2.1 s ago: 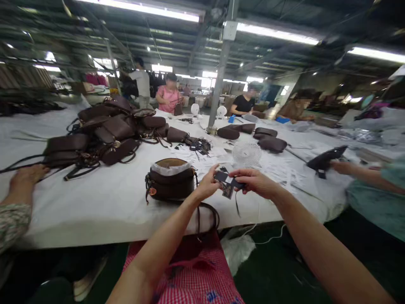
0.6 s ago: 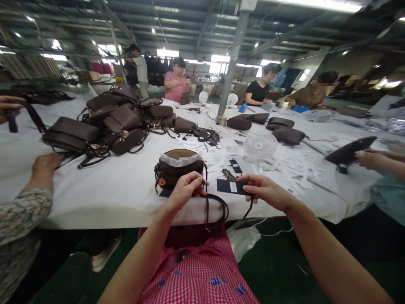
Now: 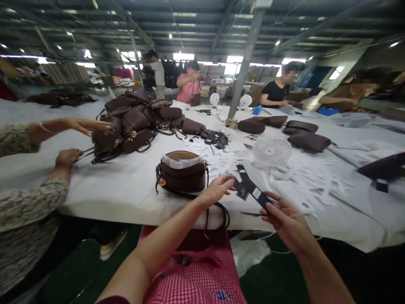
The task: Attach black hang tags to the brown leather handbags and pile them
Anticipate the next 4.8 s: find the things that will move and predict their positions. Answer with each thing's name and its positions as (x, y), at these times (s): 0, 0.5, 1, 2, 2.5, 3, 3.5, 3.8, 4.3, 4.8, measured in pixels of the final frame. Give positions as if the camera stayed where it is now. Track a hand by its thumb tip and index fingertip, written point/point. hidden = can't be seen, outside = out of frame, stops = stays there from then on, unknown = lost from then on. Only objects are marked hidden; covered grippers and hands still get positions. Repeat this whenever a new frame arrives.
brown leather handbag with strap: (182, 173) (182, 173) (182, 173) (175, 182) (176, 180) (177, 178) (178, 179) (179, 179) (185, 179) (186, 178)
black hang tag with string: (258, 196) (204, 197) (161, 240) (176, 185) (177, 180) (178, 176) (177, 173) (173, 173) (171, 172) (165, 173)
left hand: (236, 181)/(237, 179) (181, 218)/(181, 224) (153, 190)/(158, 192) (151, 171)/(151, 167) (149, 171)/(150, 164) (146, 169)/(148, 163) (147, 168)/(148, 162) (147, 167)/(148, 162) (158, 176)/(163, 174) (162, 167)/(165, 167)
right hand: (264, 204)/(264, 194) (207, 207)/(210, 196) (158, 202)/(165, 208) (160, 164)/(168, 167) (159, 163)/(165, 164) (161, 158)/(167, 160) (159, 160)/(164, 159) (159, 164)/(161, 160) (160, 164)/(160, 162) (158, 163)/(154, 159)

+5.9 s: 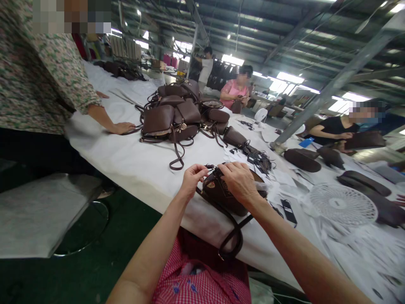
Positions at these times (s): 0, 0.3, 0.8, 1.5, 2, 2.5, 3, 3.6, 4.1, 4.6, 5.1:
black hang tag with string: (215, 177) (215, 176) (217, 178) hidden hidden hidden hidden hidden hidden hidden (171, 176)
left hand: (208, 171)/(206, 172) (208, 174)/(205, 170) (202, 175)/(200, 175) (205, 184)/(204, 181) (208, 178)/(207, 181) (208, 178)/(207, 181) (214, 172)/(209, 173) (213, 179)/(217, 174) (210, 173)/(211, 166) (204, 171)/(204, 166) (167, 173)/(166, 170)
right hand: (221, 174)/(219, 169) (223, 178)/(220, 171) (217, 183)/(213, 180) (212, 175)/(207, 177) (210, 179)/(207, 188) (211, 179)/(207, 187) (212, 180)/(209, 188) (231, 190)/(222, 186) (215, 170)/(210, 169) (205, 168)/(203, 169) (220, 176)/(218, 167)

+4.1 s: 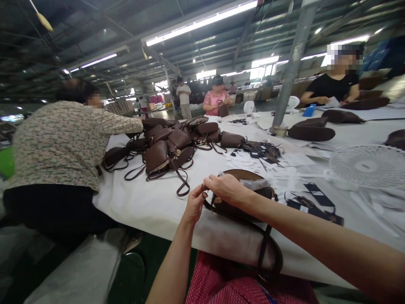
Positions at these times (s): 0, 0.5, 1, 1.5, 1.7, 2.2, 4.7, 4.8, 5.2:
brown leather handbag with strap: (242, 193) (244, 192) (244, 196) (245, 193) (243, 192) (245, 190) (243, 176) (235, 166) (228, 169)
black hang tag with string: hidden hidden (178, 206) (224, 227) (218, 228) (219, 221) hidden hidden hidden
left hand: (206, 192)/(208, 184) (204, 190)/(203, 186) (174, 205)/(174, 201) (211, 199)/(207, 181) (210, 200)/(213, 196) (203, 231)/(204, 229) (239, 172)/(240, 172) (232, 177)/(232, 174) (230, 188)/(230, 186)
right hand: (212, 186)/(209, 186) (204, 188)/(203, 189) (223, 189)/(218, 181) (230, 220)/(231, 218) (225, 240)/(218, 216) (220, 202)/(214, 203) outside unknown

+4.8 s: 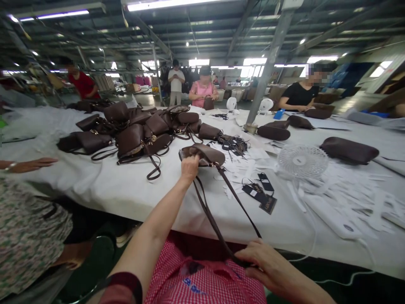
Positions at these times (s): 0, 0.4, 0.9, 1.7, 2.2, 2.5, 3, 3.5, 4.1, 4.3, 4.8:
brown leather handbag with strap: (204, 156) (197, 158) (199, 163) (199, 163) (198, 162) (196, 155) (196, 153) (198, 154) (202, 156) stops
left hand: (198, 165)/(200, 162) (197, 175)/(198, 173) (181, 183)/(189, 184) (182, 170)/(183, 172) (181, 175)/(183, 178) (180, 180)/(182, 182) (182, 186)/(183, 188) (177, 184)/(178, 185) (221, 199)/(223, 203) (219, 193)/(219, 200) (216, 198)/(217, 201)

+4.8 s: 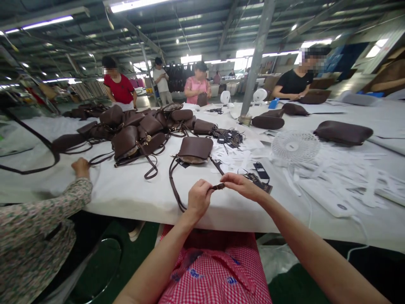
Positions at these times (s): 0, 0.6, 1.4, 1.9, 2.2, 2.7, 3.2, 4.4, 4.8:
left hand: (211, 189)/(212, 192) (210, 198)/(212, 200) (223, 205)/(224, 202) (225, 201)/(226, 199) (229, 201)/(227, 199) (226, 199)/(223, 198) (221, 197)/(221, 196) (200, 188)/(204, 187) (184, 175)/(188, 175)
right hand: (224, 185)/(222, 185) (221, 203)/(216, 202) (227, 206)/(221, 202) (230, 201)/(224, 197) (232, 202)/(225, 200) (231, 200)/(227, 197) (230, 203)/(232, 206) (223, 203)/(222, 201) (225, 200)/(225, 198)

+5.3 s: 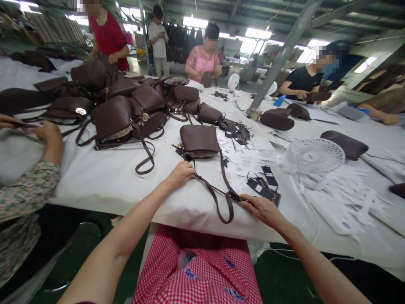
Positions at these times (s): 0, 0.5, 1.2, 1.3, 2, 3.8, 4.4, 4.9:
brown leather handbag with strap: (199, 141) (198, 142) (198, 143) (198, 143) (200, 144) (202, 146) (201, 148) (200, 150)
left hand: (196, 175)/(195, 177) (183, 180)/(184, 185) (190, 185)/(189, 184) (190, 183)/(194, 181) (183, 163)/(185, 164) (179, 163)/(183, 161) (176, 160)/(182, 160) (166, 158)/(170, 159)
right hand: (241, 203)/(238, 200) (238, 198)/(238, 201) (240, 201)/(243, 203) (241, 202)/(244, 204) (243, 206)/(246, 212) (261, 213)/(259, 213) (251, 207)/(251, 209) (257, 211)/(258, 213)

